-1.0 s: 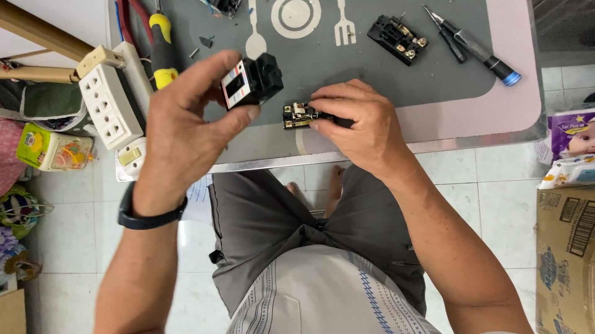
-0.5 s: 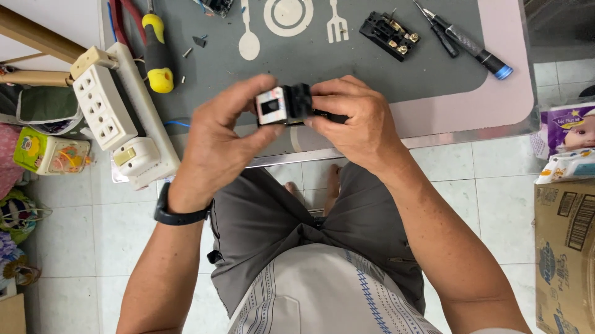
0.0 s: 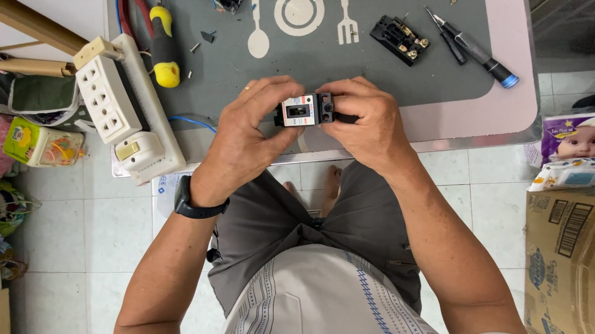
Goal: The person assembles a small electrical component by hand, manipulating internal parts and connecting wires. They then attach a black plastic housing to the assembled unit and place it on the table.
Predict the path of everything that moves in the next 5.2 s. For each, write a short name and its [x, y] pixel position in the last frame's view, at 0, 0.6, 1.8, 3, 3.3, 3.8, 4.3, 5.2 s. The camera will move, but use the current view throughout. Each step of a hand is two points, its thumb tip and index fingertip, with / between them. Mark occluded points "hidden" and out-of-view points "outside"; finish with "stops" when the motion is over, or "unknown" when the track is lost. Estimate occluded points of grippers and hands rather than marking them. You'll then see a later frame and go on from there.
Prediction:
black plastic breaker housing with white label: [305, 109] [269, 74] [258, 85] [279, 89] [289, 93] [285, 85] [282, 82] [303, 105]
left hand: [301, 124]/[304, 93] [268, 107]/[244, 56] [258, 116]/[227, 69] [275, 119]/[255, 66] [283, 123]/[270, 73] [281, 117]/[265, 65] [277, 115]/[260, 62] [297, 127]/[291, 87]
right hand: [320, 117]/[322, 116] [316, 116]/[313, 102] [392, 93]/[388, 82] [370, 113]/[383, 65] [384, 94]/[391, 59] [385, 93]/[388, 61] [385, 93]/[384, 65] [345, 122]/[357, 70]

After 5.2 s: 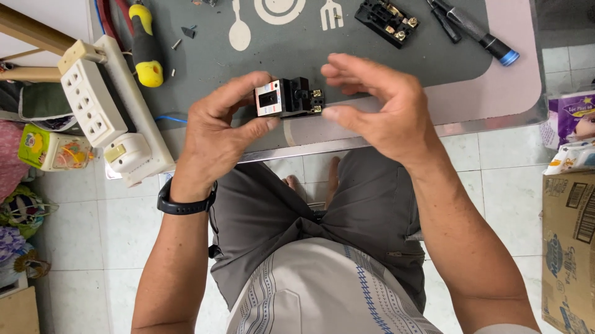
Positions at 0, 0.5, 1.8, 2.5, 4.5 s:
black plastic breaker housing with white label: [282, 97] [286, 96] [294, 97] [293, 94] [302, 13]
black plastic breaker casing part: [205, 2] [205, 2] [205, 2] [205, 2] [181, 7]
left hand: [278, 121]/[268, 79] [282, 117]/[278, 79] [286, 117]/[289, 79] [284, 117]/[280, 74] [190, 26]/outside
right hand: [326, 113]/[333, 57] [308, 118]/[306, 66] [315, 111]/[311, 71] [315, 123]/[316, 66] [345, 93]/[353, 52]

